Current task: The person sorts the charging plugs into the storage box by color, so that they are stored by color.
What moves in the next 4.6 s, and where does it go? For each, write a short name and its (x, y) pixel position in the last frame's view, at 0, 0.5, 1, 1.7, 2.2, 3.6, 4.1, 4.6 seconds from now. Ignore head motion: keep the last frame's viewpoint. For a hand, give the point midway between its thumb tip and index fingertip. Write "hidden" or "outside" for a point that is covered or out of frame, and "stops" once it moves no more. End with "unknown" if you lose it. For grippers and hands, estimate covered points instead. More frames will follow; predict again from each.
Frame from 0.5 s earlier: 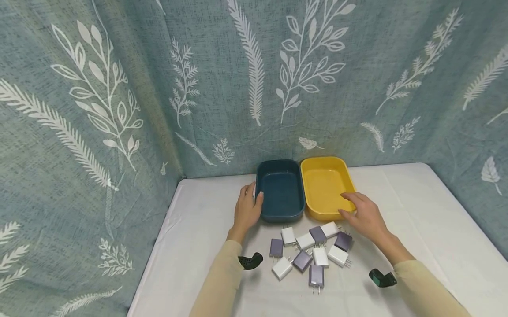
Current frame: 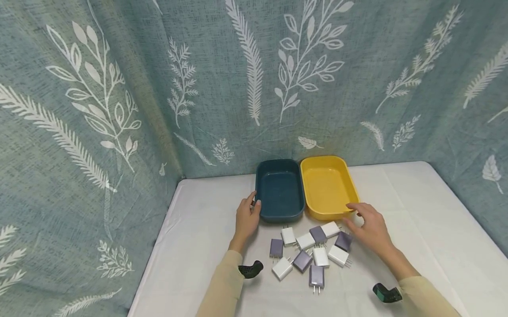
right hand: (332, 211) (336, 220) (332, 231) (334, 238) (336, 238) (337, 231) (334, 233) (333, 230)

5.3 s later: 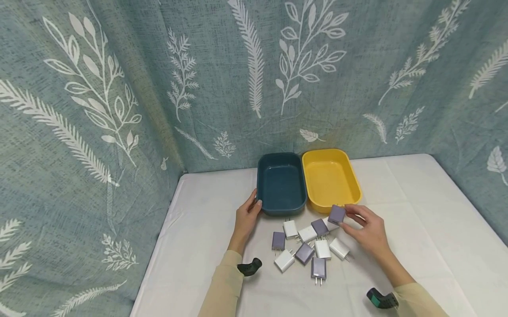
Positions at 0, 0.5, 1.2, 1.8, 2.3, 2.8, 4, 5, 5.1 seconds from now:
purple charging plug: (337, 215) (328, 206) (306, 198) (288, 192) (279, 187) (273, 169) stops
right hand: (330, 215) (321, 205) (301, 198) (283, 192) (274, 186) (289, 187) (311, 202) (323, 214) (323, 215)

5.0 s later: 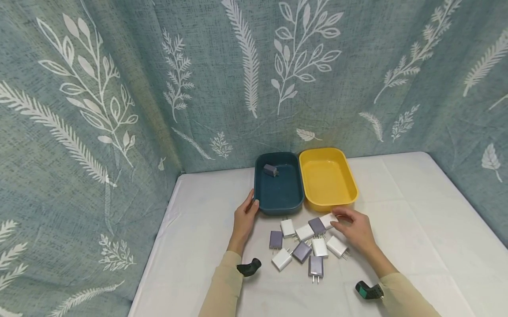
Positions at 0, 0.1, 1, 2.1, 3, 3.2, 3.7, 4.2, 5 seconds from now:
white charging plug: (328, 221) (328, 221) (330, 223) (333, 223) (334, 220) (334, 219) (333, 216) (330, 211) (325, 193)
right hand: (319, 215) (319, 216) (322, 217) (323, 220) (326, 218) (326, 217) (324, 215) (321, 208) (316, 192)

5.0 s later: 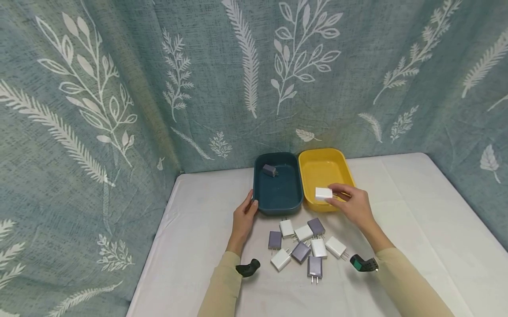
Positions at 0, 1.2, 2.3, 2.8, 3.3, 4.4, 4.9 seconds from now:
white charging plug: (324, 194) (311, 188) stops
right hand: (315, 192) (314, 177) (320, 192) (321, 201) (322, 208) (321, 228) (322, 234)

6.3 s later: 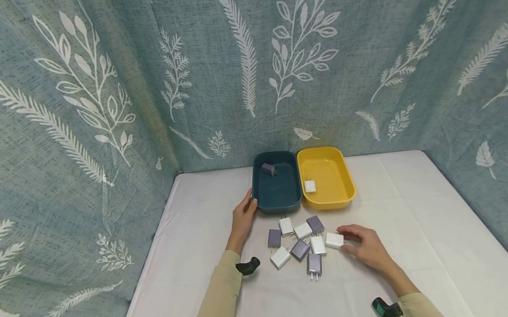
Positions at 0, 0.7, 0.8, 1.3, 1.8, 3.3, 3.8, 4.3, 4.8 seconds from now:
white charging plug: (334, 240) (335, 240) (335, 240) (335, 240) (335, 236) (330, 209) (329, 201) (325, 195) (324, 190)
right hand: (326, 236) (327, 237) (327, 237) (328, 236) (329, 232) (325, 208) (324, 200) (320, 194) (319, 189)

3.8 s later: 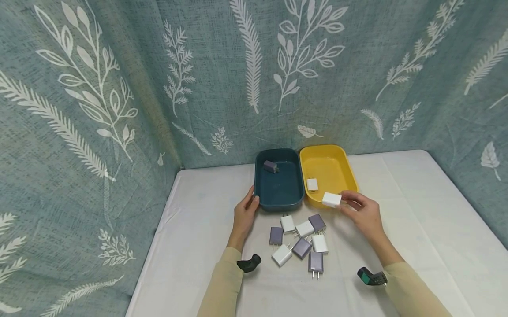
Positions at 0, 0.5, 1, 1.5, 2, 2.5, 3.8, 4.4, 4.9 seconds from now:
white charging plug: (332, 200) (328, 194) (327, 189) (327, 193) stops
right hand: (327, 198) (323, 192) (322, 187) (323, 180) (324, 185) (322, 189) (312, 204) (310, 210) (307, 215)

